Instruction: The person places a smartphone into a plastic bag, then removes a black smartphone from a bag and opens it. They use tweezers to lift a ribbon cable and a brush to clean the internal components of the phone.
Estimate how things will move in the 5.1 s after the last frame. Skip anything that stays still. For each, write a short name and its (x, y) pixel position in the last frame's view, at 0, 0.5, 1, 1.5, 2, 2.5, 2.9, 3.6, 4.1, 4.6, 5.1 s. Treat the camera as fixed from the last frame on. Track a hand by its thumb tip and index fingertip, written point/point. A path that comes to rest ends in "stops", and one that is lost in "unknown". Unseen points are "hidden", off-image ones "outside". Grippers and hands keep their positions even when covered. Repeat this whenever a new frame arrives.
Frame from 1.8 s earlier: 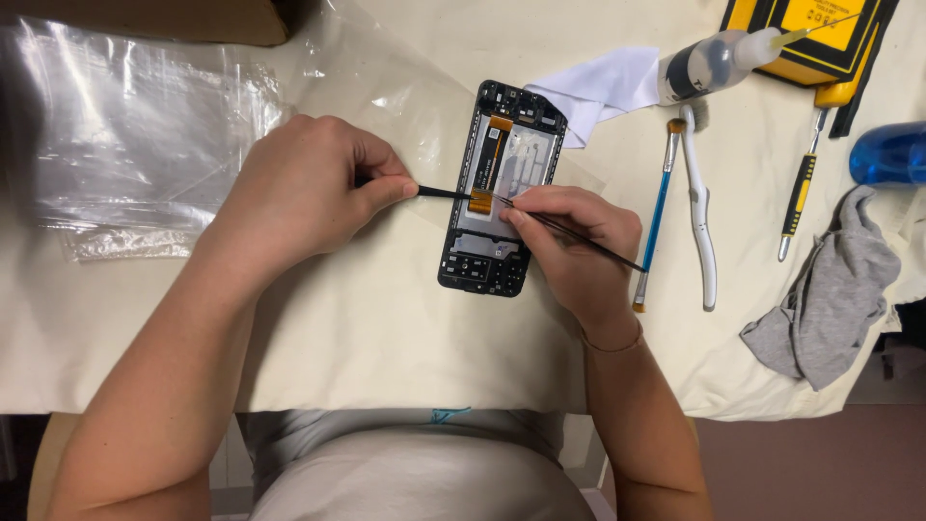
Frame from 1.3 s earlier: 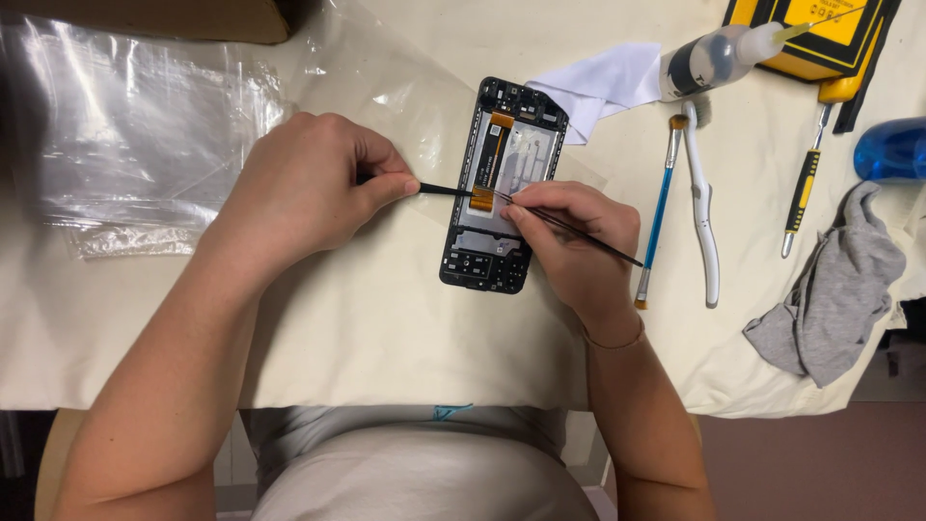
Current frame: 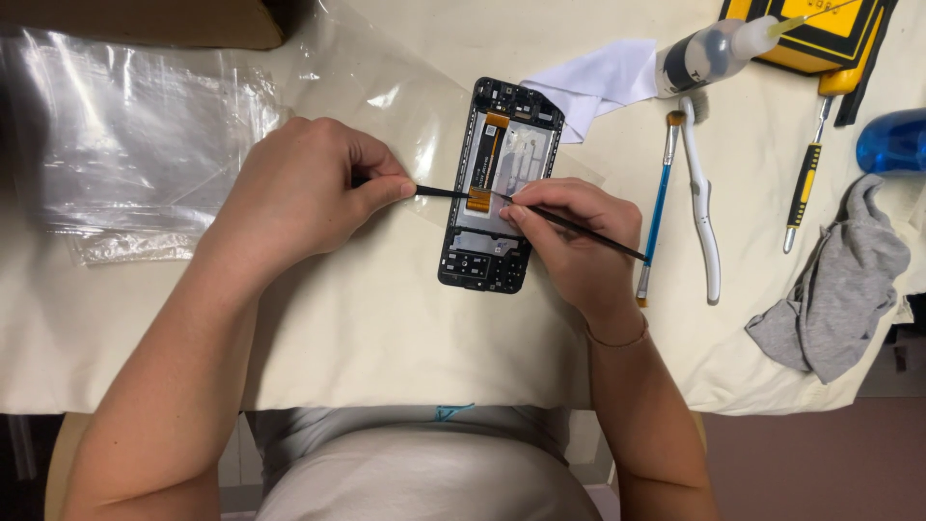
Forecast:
black tweezers: (422, 191) (424, 190) (423, 191) (423, 190) (423, 191) (420, 192) (409, 205) (444, 111) (445, 109) (459, 112) (456, 106)
black tweezers: (573, 226) (570, 226) (568, 228) (563, 227) (557, 226) (587, 216) (629, 212) (639, 187) (679, 189) (659, 164) (608, 144)
left hand: (408, 183)/(398, 201) (410, 182)/(398, 201) (411, 183)/(398, 203) (410, 182)/(400, 200) (408, 181)/(401, 201) (403, 188)/(400, 198) (398, 202)/(405, 200) (437, 117)/(443, 104) (443, 107)/(447, 103) (450, 110)/(453, 109) (448, 102)/(451, 100)
right hand: (508, 209)/(518, 205) (506, 209)/(514, 206) (502, 212)/(509, 209) (500, 208)/(503, 207) (496, 210)/(500, 199) (532, 188)/(534, 182) (572, 180)/(579, 153) (628, 174)/(599, 157) (749, 193)/(721, 116) (671, 184)/(657, 145) (603, 163)/(597, 120)

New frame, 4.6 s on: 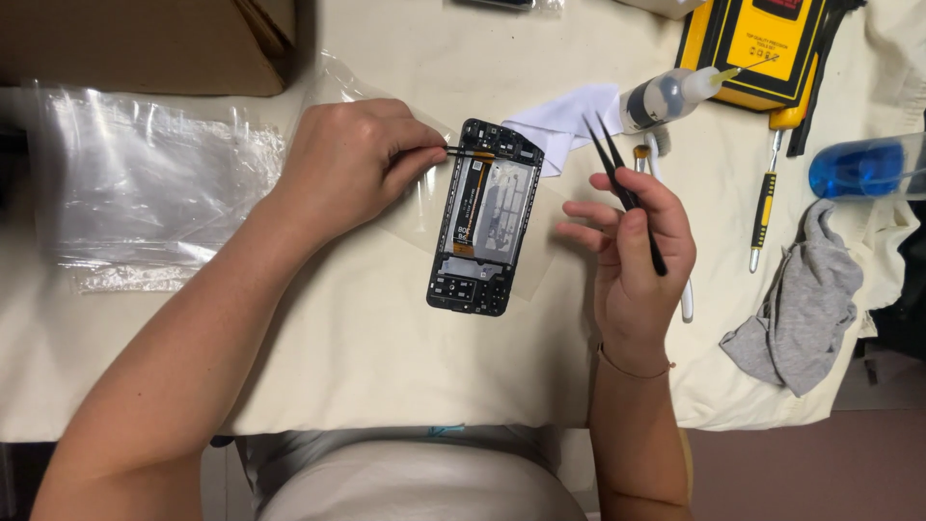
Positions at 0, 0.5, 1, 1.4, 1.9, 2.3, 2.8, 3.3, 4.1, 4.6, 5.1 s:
black tweezers: (627, 194) (580, 176) (551, 166) (536, 167) (525, 164) stops
left hand: (437, 148)/(441, 146) (436, 141)/(438, 138) (437, 141)/(437, 137) (434, 145)/(435, 140) (431, 142)/(432, 138) (428, 144)/(425, 147) (437, 140)/(434, 136) (441, 140)/(437, 136) (439, 137)/(413, 177) (442, 141)/(410, 181) (437, 142)/(402, 183)
right hand: (637, 211)/(624, 177) (577, 193)/(570, 155) (566, 170)/(555, 165) (553, 172)/(539, 161) (548, 170)/(535, 164) stops

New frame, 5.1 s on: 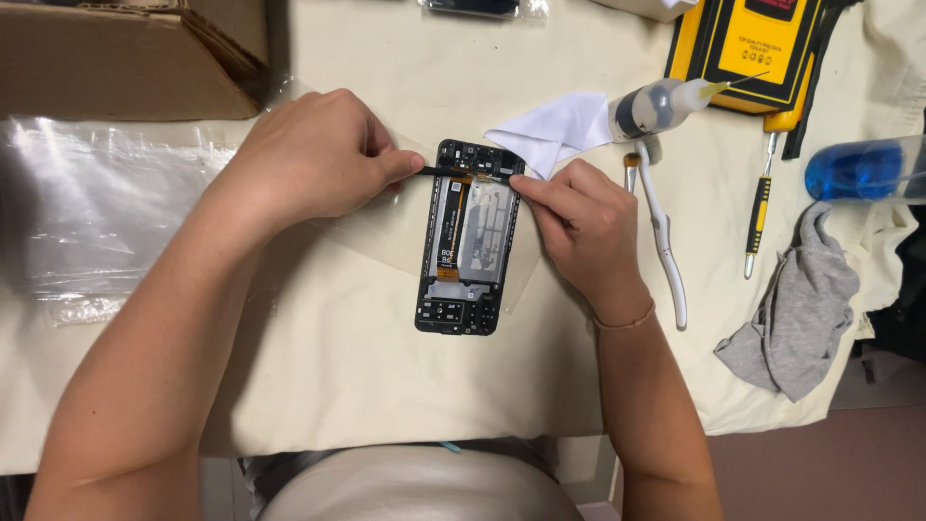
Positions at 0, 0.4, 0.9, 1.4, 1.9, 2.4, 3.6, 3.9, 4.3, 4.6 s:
left hand: (416, 159)/(382, 202) (418, 156)/(379, 202) (426, 155)/(401, 184) (425, 161)/(406, 164) (422, 161)/(402, 162) (423, 162)/(402, 166) (427, 162)/(398, 171) (424, 159)/(400, 167) stops

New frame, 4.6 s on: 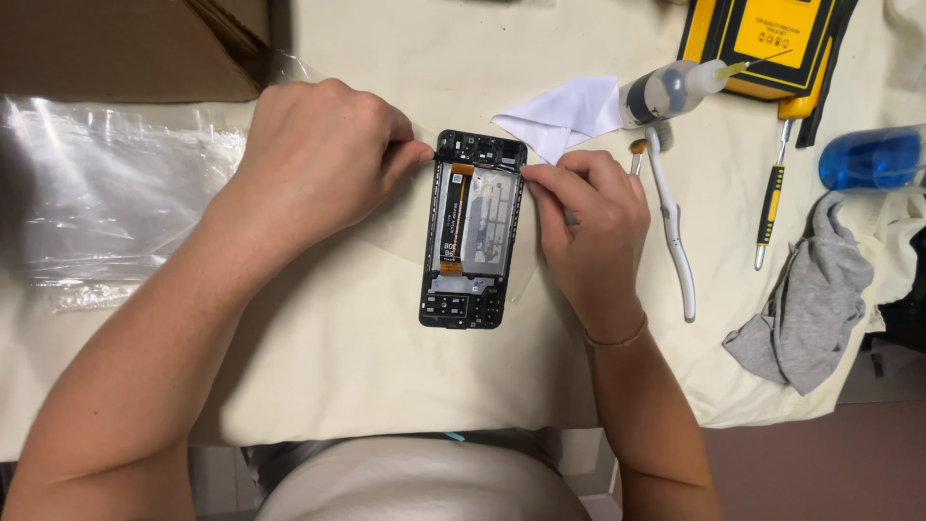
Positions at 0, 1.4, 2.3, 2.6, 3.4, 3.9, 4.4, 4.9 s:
black tweezers: (437, 155) (385, 143) stops
black tweezers: (515, 169) (521, 210) (557, 220) (732, 195) (720, 218) stops
small needle-tip squeeze bottle: (671, 91) (671, 91) (671, 91) (671, 91) (613, 171) (597, 174) (598, 173) (597, 189)
left hand: (425, 144)/(405, 148) (426, 327)/(422, 155) (430, 327)/(429, 157) (427, 315)/(424, 158) (434, 313)/(440, 175) (433, 314)/(444, 175) (435, 313)/(444, 175) (430, 311)/(427, 169)
right hand: (540, 174)/(527, 173) (521, 195)/(511, 191) (543, 208)/(535, 195) (723, 188)/(730, 169) (605, 174)/(608, 146) (609, 175)/(585, 152) (617, 181)/(591, 152) (612, 201)/(585, 171)

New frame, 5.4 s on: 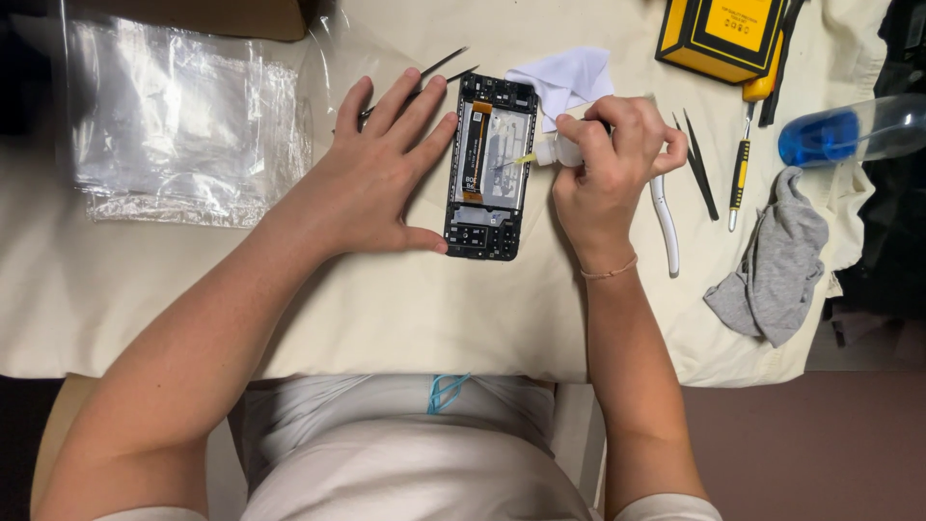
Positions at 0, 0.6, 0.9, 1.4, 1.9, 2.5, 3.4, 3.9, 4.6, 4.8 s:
small needle-tip squeeze bottle: (573, 145) (577, 157) (552, 171) (759, 111) (759, 124) stops
blue double-ended brush: (625, 117) (625, 117) (625, 117) (625, 117) (625, 117) (617, 150) (611, 174) (583, 167) (613, 166) (595, 180)
left hand: (445, 251)/(450, 115) (446, 252)/(450, 114) (447, 251)/(451, 114) (443, 181)/(432, 92) (416, 135)/(412, 79) (465, 263)/(456, 120) (458, 265)/(460, 119) (453, 256)/(463, 118) stops
right hand: (590, 159)/(560, 130) (592, 155)/(564, 143) (562, 155)/(534, 161) (726, 111)/(798, 94) (701, 182)/(736, 186) (553, 140)/(547, 138) (552, 173)/(541, 177) (541, 142)/(529, 137) (561, 158)/(547, 164) (546, 198)/(533, 203)

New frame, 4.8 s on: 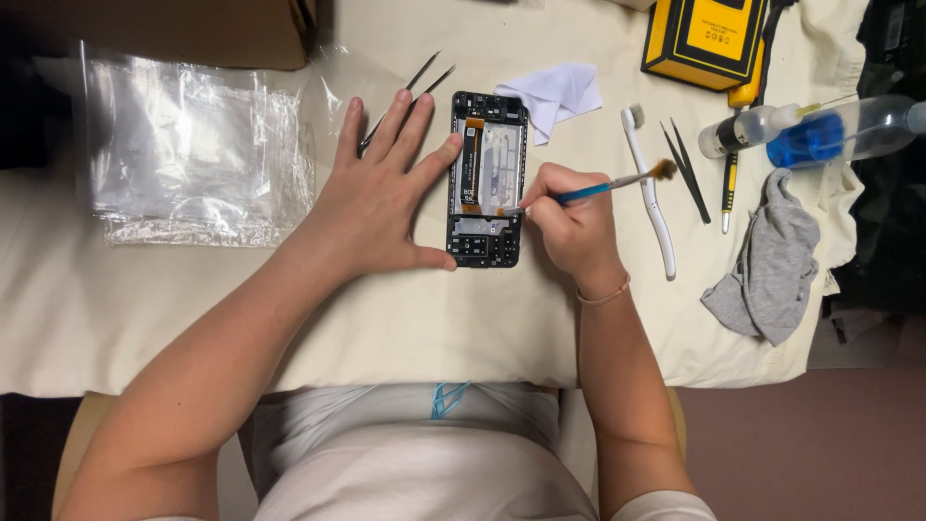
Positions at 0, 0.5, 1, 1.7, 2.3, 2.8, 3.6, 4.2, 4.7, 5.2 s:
blue double-ended brush: (586, 191) (578, 178) (543, 164) (540, 216) (571, 207) (569, 205) (539, 244) (582, 244) (581, 289) (576, 307)
left hand: (456, 268)/(458, 136) (456, 268)/(463, 136) (456, 268)/(450, 134) (459, 266)/(450, 133) (470, 205)/(465, 171) (468, 179)/(463, 180) (446, 269)/(452, 136) (444, 273)/(450, 147) stops
right hand: (541, 209)/(529, 214) (530, 177)/(519, 183) (500, 150)/(488, 153) (496, 214)/(489, 222) (520, 208)/(510, 211) (519, 207)/(510, 212) (488, 232)/(479, 235) (535, 235)/(531, 239) (541, 260)/(529, 262) (534, 278)/(522, 279)

